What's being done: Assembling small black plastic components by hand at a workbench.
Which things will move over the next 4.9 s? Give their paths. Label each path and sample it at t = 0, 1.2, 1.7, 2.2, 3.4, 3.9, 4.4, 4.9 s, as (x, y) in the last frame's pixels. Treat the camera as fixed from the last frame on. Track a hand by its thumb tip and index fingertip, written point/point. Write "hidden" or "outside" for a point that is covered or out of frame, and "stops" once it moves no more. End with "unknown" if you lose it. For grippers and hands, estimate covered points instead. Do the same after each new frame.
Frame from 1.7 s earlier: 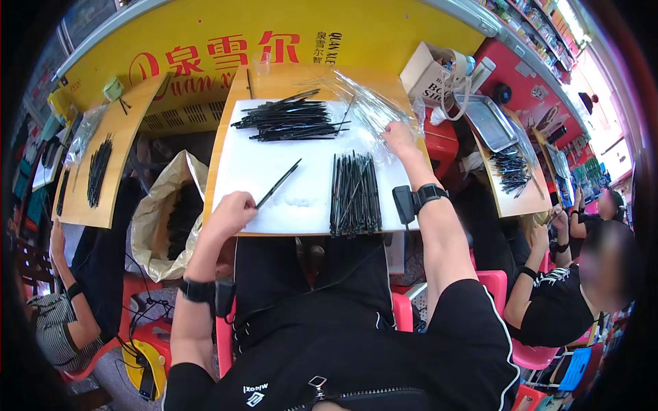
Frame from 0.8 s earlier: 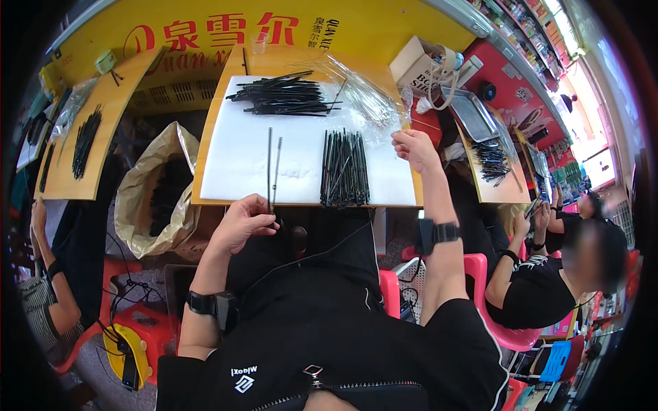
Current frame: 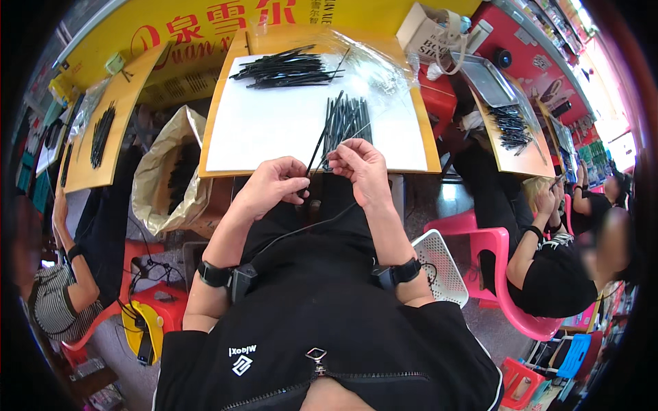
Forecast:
black hinged plastic rib: (317, 154) (313, 142) (303, 147) (293, 146) (324, 155) (312, 134) (327, 131) hidden
thin metal wire: (350, 138) (342, 150) (344, 145) (346, 138) (343, 140) (314, 133) hidden hidden
left hand: (307, 180)/(307, 175) (305, 169)/(310, 173) (306, 174)/(310, 173) (301, 176)/(304, 174) (321, 181)/(325, 182) (311, 165)/(313, 172) (329, 142)/(319, 137) (286, 85)/(284, 84)
right hand: (343, 145)/(341, 146) (332, 159)/(333, 161) (335, 156)/(335, 154) (333, 159)/(329, 156) (336, 155)/(333, 158) (390, 123)/(389, 119) (415, 123)/(416, 122) (355, 143)/(353, 141)

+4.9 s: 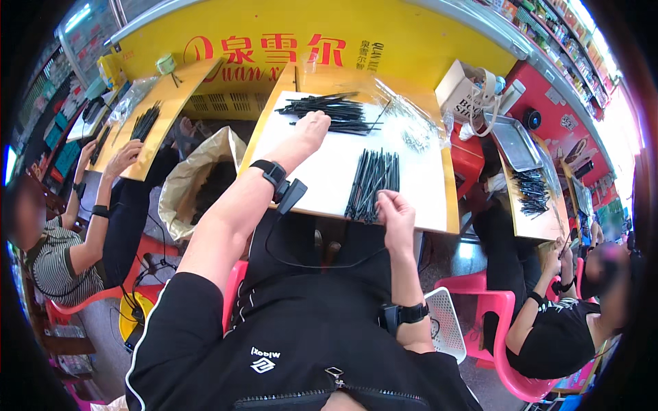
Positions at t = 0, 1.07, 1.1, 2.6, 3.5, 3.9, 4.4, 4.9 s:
black hinged plastic rib: (327, 121) (291, 175) (296, 175) (359, 193) (349, 185) (341, 186) (340, 183) (339, 179)
thin metal wire: hidden (380, 184) (380, 185) (338, 249) (370, 194) (371, 194) (364, 198) (365, 198)
left hand: (323, 127)/(322, 125) (286, 207)/(287, 202) (288, 209)/(290, 204) (334, 218)/(341, 223) (333, 213)/(335, 214) stops
right hand: (380, 194)/(378, 192) (376, 194)/(371, 193) (375, 194)/(371, 193) (353, 210)/(352, 201) (363, 199)/(361, 199) (360, 204)/(360, 203) (355, 209)/(353, 208) (355, 207)/(355, 207)

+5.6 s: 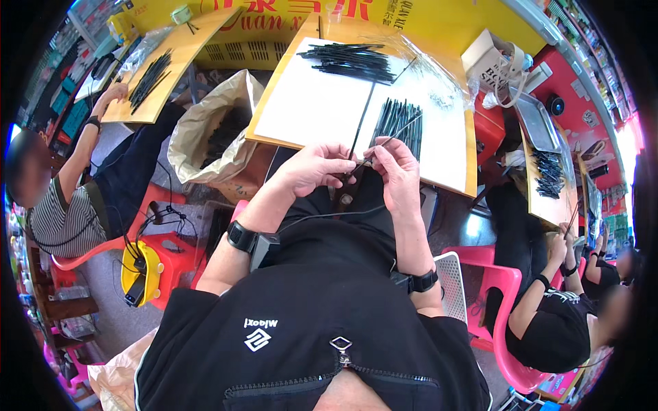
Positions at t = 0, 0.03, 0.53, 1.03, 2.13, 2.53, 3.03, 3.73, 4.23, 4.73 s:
black hinged plastic rib: (361, 128) (361, 128) (370, 128) (373, 137) (374, 132) hidden hidden hidden hidden hidden
black hinged plastic rib: (405, 69) (405, 69) (405, 69) (405, 69) (405, 69) (404, 69) (406, 67) (359, 91) (345, 88) (345, 86)
left hand: (353, 162)/(353, 159) (353, 162)/(353, 159) (354, 164)/(354, 161) (355, 167)/(355, 164) (364, 135)/(360, 123) (338, 110)/(336, 108) (334, 114)/(333, 114) (359, 111)/(362, 114) (346, 117)/(347, 118) (347, 115)/(348, 118)
right hand: (379, 147)/(374, 141) (380, 147)/(375, 141) (383, 145)/(375, 142) (382, 148)/(375, 145) (433, 127)/(431, 121) (398, 80)/(398, 88) (392, 81)/(396, 88) (369, 115)/(373, 120) (438, 97)/(440, 99) (445, 98)/(444, 101)

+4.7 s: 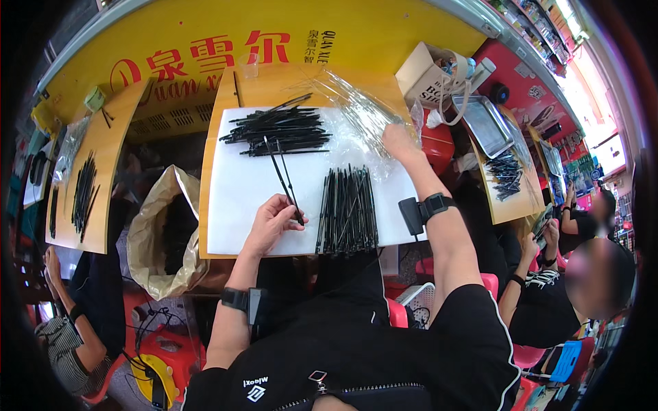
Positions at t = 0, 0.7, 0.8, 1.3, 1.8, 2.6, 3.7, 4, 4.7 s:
black hinged plastic rib: (283, 178) (282, 178) (281, 178) (279, 176) (277, 178) (337, 249) (343, 252) (335, 250) (305, 248)
thin metal wire: hidden hidden hidden (383, 125) (395, 115) (352, 241) (353, 243) (356, 249) (354, 242)
left hand: (293, 205)/(294, 206) (292, 205)/(294, 205) (293, 205)/(295, 205) (292, 202)/(294, 202) (289, 202)/(291, 202) (330, 249)/(334, 251) (335, 258)/(340, 257) (335, 259)/(337, 259) (328, 258)/(329, 255)
right hand: (387, 134)/(386, 136) (385, 132)/(387, 131) (386, 133)/(387, 132) (393, 131)/(395, 133) (389, 126)/(388, 128) (370, 228)/(367, 226) (363, 230)/(360, 229) (369, 234)/(367, 226) (356, 244)/(351, 236)

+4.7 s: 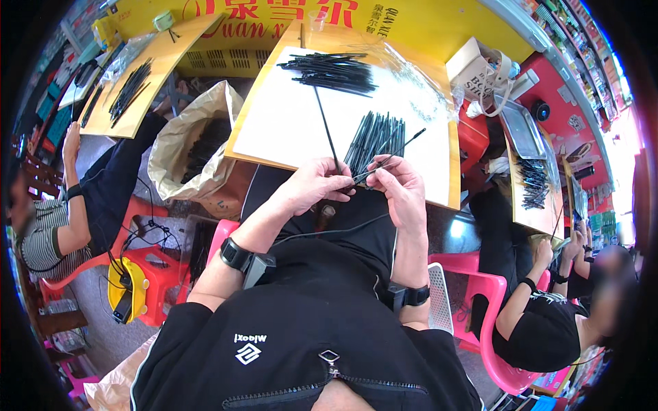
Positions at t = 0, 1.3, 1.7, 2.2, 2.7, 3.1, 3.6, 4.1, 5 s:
black hinged plastic rib: (332, 146) (346, 125) (354, 140) hidden hidden hidden hidden hidden hidden
thin metal wire: (378, 165) (348, 125) hidden hidden hidden hidden hidden hidden hidden
black hinged plastic rib: hidden hidden hidden hidden (320, 71) (320, 72) (300, 140) (291, 152) (295, 135)
left hand: (350, 176)/(351, 176) (337, 154)/(333, 154) (353, 156)/(343, 147) (332, 116)/(327, 114) (307, 67)/(310, 68) (305, 73)/(304, 69) (302, 141)/(300, 145) (286, 146)/(289, 148) (277, 143)/(288, 144)
right hand: (381, 167)/(377, 159) (383, 163)/(382, 151) (396, 167)/(406, 158) (414, 167)/(418, 158) (430, 116)/(430, 113) (419, 107)/(422, 108) (434, 104)/(435, 106) (431, 97)/(431, 99) (404, 118)/(397, 117)

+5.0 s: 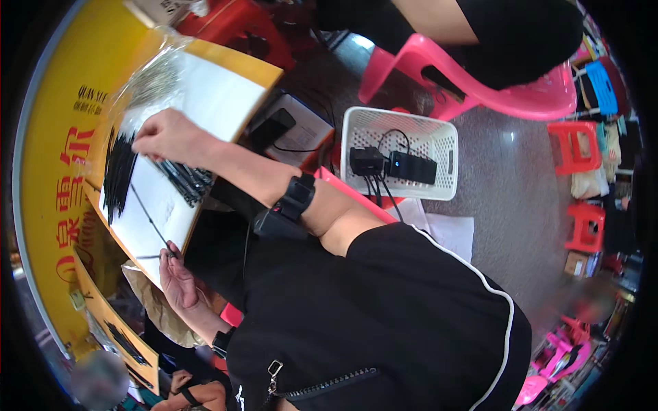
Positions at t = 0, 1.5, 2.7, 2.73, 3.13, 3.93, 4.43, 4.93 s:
black hinged plastic rib: (159, 236) (133, 248) (136, 225) (138, 227) (137, 252) (152, 248) stops
thin metal wire: hidden hidden (121, 119) (123, 124) (163, 213) (163, 202) (168, 211) (173, 213)
left hand: (163, 256)/(167, 245) (145, 232)/(145, 227) (150, 225)/(148, 223) (150, 226)/(149, 224) (163, 247)/(162, 238) (171, 257)/(168, 234) (172, 259)/(167, 234) (175, 262)/(171, 236)
right hand: (137, 148)/(139, 152) (131, 106)/(131, 103) (136, 112)/(135, 118) (135, 117)/(134, 123) (161, 185)/(158, 184) (174, 218)/(175, 218) stops

